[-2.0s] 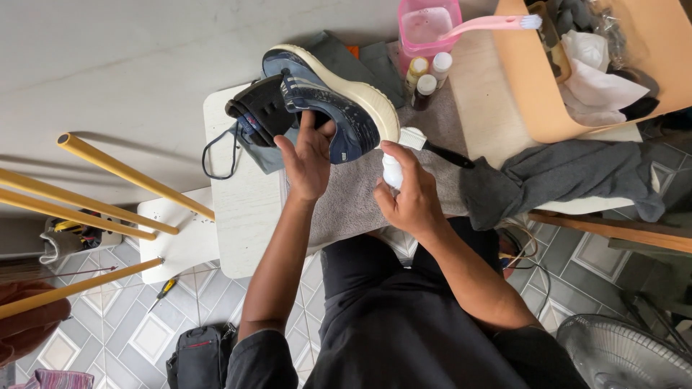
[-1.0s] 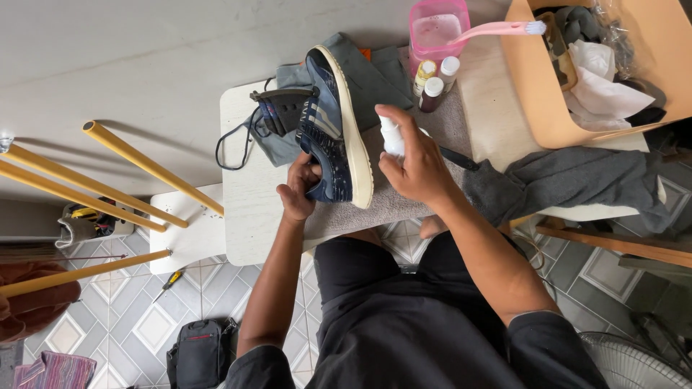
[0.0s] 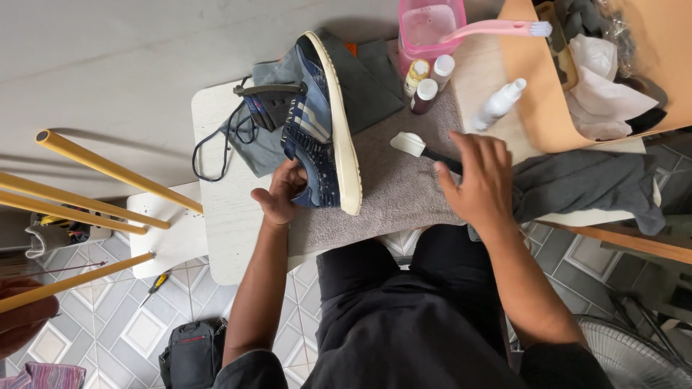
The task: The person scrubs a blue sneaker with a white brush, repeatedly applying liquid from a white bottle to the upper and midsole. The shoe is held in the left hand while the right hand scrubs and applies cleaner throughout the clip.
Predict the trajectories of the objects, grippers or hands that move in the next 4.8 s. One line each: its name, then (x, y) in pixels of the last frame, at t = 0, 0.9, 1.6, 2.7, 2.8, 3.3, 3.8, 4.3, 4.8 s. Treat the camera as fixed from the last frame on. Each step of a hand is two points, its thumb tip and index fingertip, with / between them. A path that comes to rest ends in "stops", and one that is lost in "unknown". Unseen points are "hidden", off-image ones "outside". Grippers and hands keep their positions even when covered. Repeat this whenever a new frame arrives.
blue sneaker with cream sole: (321, 124) (340, 129) (334, 133) (334, 136) (335, 133) (335, 135) (340, 134) (343, 120) (352, 128)
white brush with black handle: (426, 152) (388, 214) (391, 213) (401, 217) (416, 212) (430, 12) (447, 19) (443, 36) (347, 169)
left hand: (246, 195)/(302, 148) (297, 196)/(331, 144) (313, 204)/(338, 160) (316, 204)/(342, 157) (316, 203)/(342, 158) (314, 194)/(353, 165) (326, 168)/(334, 188) (313, 134)/(309, 159) (275, 143)/(336, 150)
right hand: (442, 161)/(456, 131) (392, 226)/(399, 219) (389, 223)/(395, 214) (401, 226)/(410, 221) (419, 222)/(429, 214) (457, 22)/(445, 31) (451, 16)/(463, 37) (459, 42)/(463, 70) (364, 170)/(360, 164)

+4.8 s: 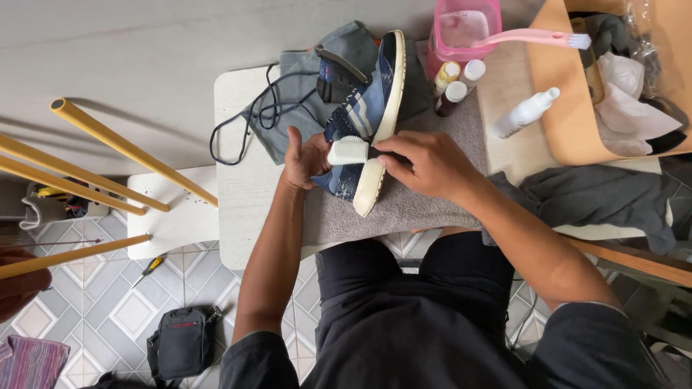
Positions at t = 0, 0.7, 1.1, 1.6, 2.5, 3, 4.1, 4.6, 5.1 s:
white brush with black handle: (370, 152) (362, 154) (368, 135) (369, 152) (366, 169) (366, 174) (368, 168) (368, 167) (372, 149)
left hand: (290, 129)/(349, 142) (268, 128)/(339, 151) (271, 128)/(340, 150) (268, 126)/(342, 142) (268, 136)/(344, 148) (269, 138)/(345, 147) (269, 127)/(339, 142) (270, 128)/(341, 139) (269, 130)/(334, 143)
right hand: (381, 159)/(377, 154) (370, 155)/(369, 151) (378, 148)/(371, 147) (379, 148)/(379, 152) (374, 169)/(373, 168) (373, 168)/(371, 170) (377, 169)/(387, 174) (377, 168)/(387, 173) (377, 158)/(383, 167)

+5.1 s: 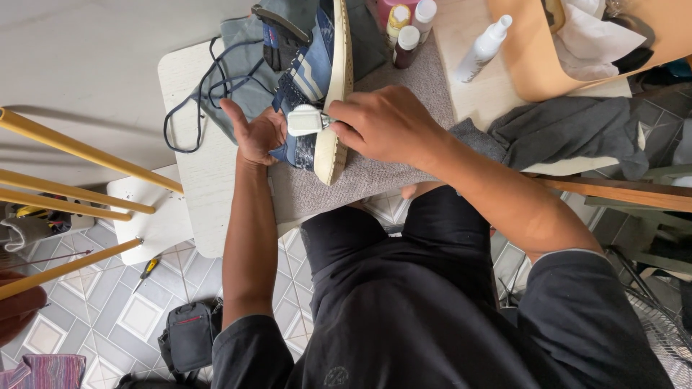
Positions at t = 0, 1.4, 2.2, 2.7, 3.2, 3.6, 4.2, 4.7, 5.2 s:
white brush with black handle: (328, 118) (320, 173) (325, 182) (330, 161) (333, 126) (332, 116) (310, 124) (305, 87) (312, 115)
left hand: (222, 113)/(295, 117) (226, 115)/(308, 116) (216, 111)/(314, 107) (219, 113)/(311, 111) (215, 113)/(301, 116) (216, 119)/(296, 128) (213, 122)/(299, 135) (221, 128)/(294, 144) (221, 131)/(304, 134)
right hand: (334, 127)/(343, 135) (327, 160)/(334, 168) (335, 168)/(343, 177) (336, 146)/(342, 152) (343, 120)/(342, 121) (339, 126)/(343, 128) (315, 113)/(316, 114) (315, 102)/(316, 98) (315, 105)/(320, 107)

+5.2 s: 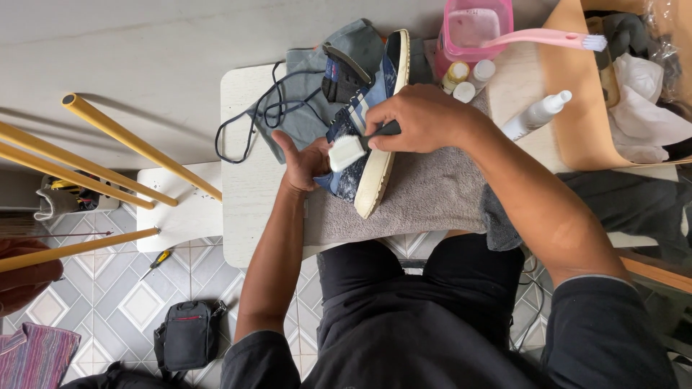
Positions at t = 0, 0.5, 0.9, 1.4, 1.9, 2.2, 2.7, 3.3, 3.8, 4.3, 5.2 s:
white brush with black handle: (367, 140) (365, 119) (369, 134) (370, 116) (371, 140) (380, 143) (455, 164) (446, 166) (433, 168) (408, 150) (498, 24)
left hand: (273, 139)/(348, 154) (267, 140)/(359, 140) (265, 135)/(361, 138) (275, 140)/(351, 153) (274, 139)/(351, 143) (274, 133)/(355, 138) (332, 140)/(337, 149) (334, 111)/(348, 115) (303, 116)/(365, 113) (307, 108)/(373, 104) (309, 105)/(376, 104)
right hand: (372, 131)/(376, 134) (378, 129)/(379, 130) (379, 128)/(379, 128) (381, 129)/(377, 133) (381, 136)/(377, 136) (390, 142)/(385, 142) (454, 177)/(451, 166) (446, 179)/(439, 175) (435, 182)/(431, 162) (420, 153)/(408, 135) (503, 31)/(504, 44)

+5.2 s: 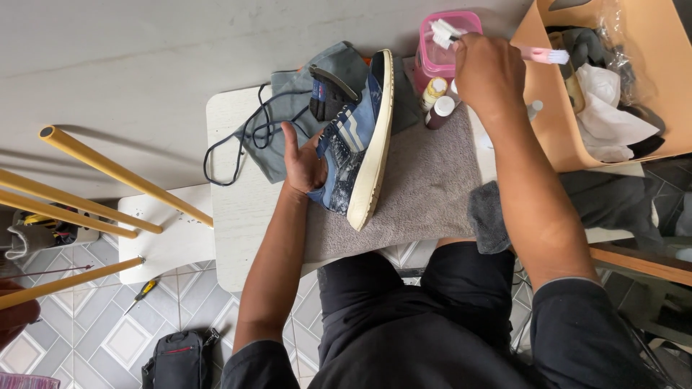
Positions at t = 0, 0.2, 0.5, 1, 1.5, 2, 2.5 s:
white brush with black handle: (456, 40) (458, 44) (395, 113) (384, 134) (386, 140) (366, 152) (364, 145)
right hand: (461, 46)/(464, 58) (467, 53)/(465, 59) (414, 119)/(398, 105) (392, 143)/(379, 128) (398, 148)/(385, 134) (380, 153)/(367, 141) (379, 148)/(365, 136)

